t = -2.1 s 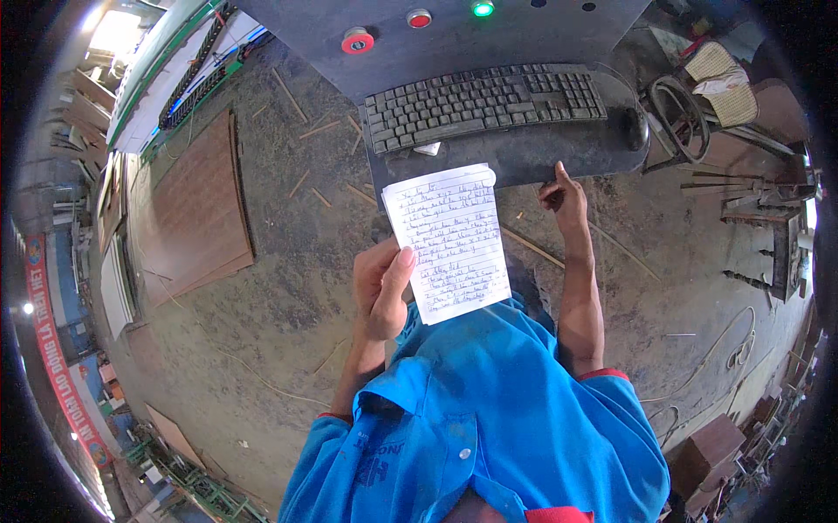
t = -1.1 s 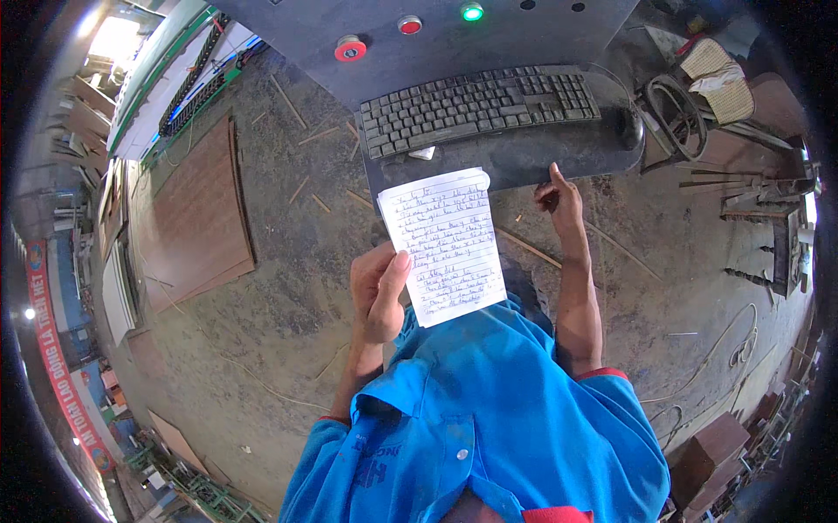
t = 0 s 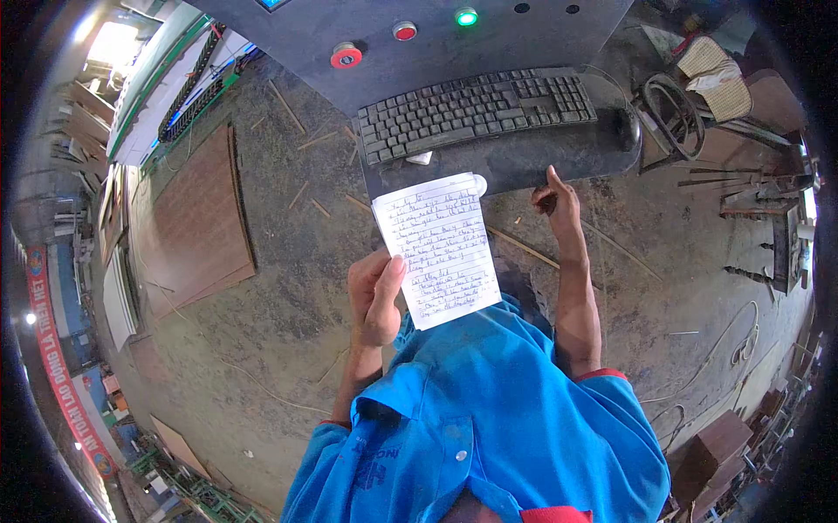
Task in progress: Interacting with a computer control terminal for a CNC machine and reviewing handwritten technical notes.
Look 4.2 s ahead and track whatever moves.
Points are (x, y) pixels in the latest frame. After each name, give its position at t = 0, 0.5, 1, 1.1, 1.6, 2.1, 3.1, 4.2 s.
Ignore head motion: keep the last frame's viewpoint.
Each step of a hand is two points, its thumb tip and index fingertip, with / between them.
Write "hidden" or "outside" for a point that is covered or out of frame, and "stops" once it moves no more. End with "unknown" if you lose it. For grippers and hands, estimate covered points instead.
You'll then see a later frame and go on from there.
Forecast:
white notepad with handwritten notes: (437, 251) (440, 249) (439, 250) (439, 250) (439, 253) (442, 252) (545, 171) (546, 170)
left hand: (393, 256)/(419, 260) (396, 253)/(423, 256) (395, 258)/(418, 263) (399, 259)/(417, 267) (395, 255)/(421, 261) (399, 256)/(422, 261) (421, 244)/(426, 261) outside
right hand: (554, 168)/(537, 195) (553, 167)/(539, 195) (553, 168)/(537, 197) (551, 168)/(536, 197) (552, 167)/(538, 195) (553, 172)/(536, 200) (561, 179)/(557, 194) (627, 127)/(654, 121)

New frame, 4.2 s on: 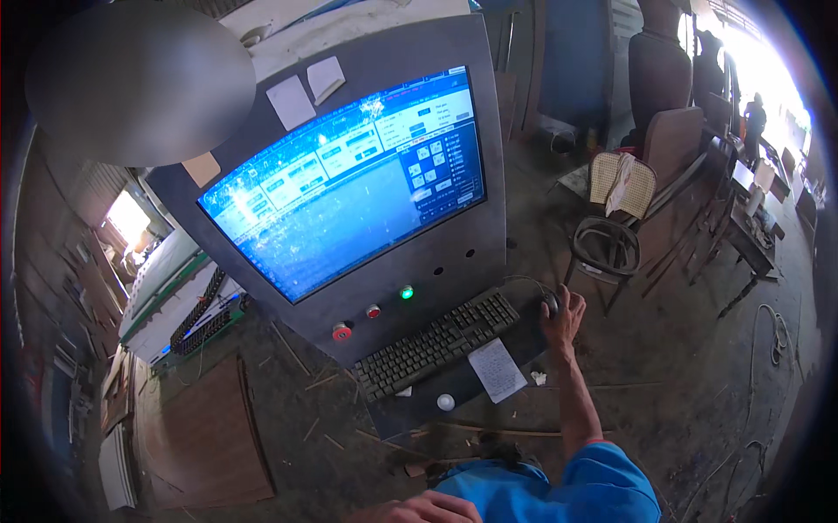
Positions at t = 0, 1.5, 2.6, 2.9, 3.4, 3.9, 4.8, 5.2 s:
left hand: outside (350, 403)/(358, 411) stops
right hand: (548, 305)/(563, 287) (541, 308)/(555, 287) (542, 307)/(552, 285) (542, 306)/(549, 285) (546, 302)/(548, 281) (540, 311)/(543, 290) stops

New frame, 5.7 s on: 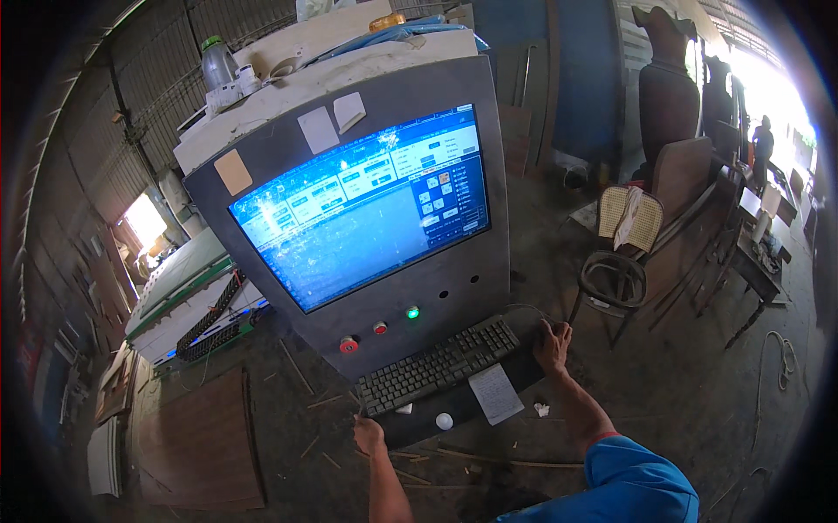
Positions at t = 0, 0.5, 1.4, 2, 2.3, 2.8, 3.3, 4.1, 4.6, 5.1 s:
black wired computer mouse: (543, 331) (544, 329) (555, 333) (564, 319) (562, 319) (538, 335) stops
left hand: (356, 415)/(362, 422) (358, 413)/(362, 423) (364, 411)/(377, 420) (364, 410)/(383, 416) (365, 410)/(383, 416) (365, 414)/(377, 421) stops
right hand: (539, 340)/(543, 319) (540, 339)/(545, 319) (547, 329)/(549, 314) (555, 322)/(556, 303) (554, 322)/(556, 303) (548, 327)/(549, 314) (541, 334)/(545, 316) stops

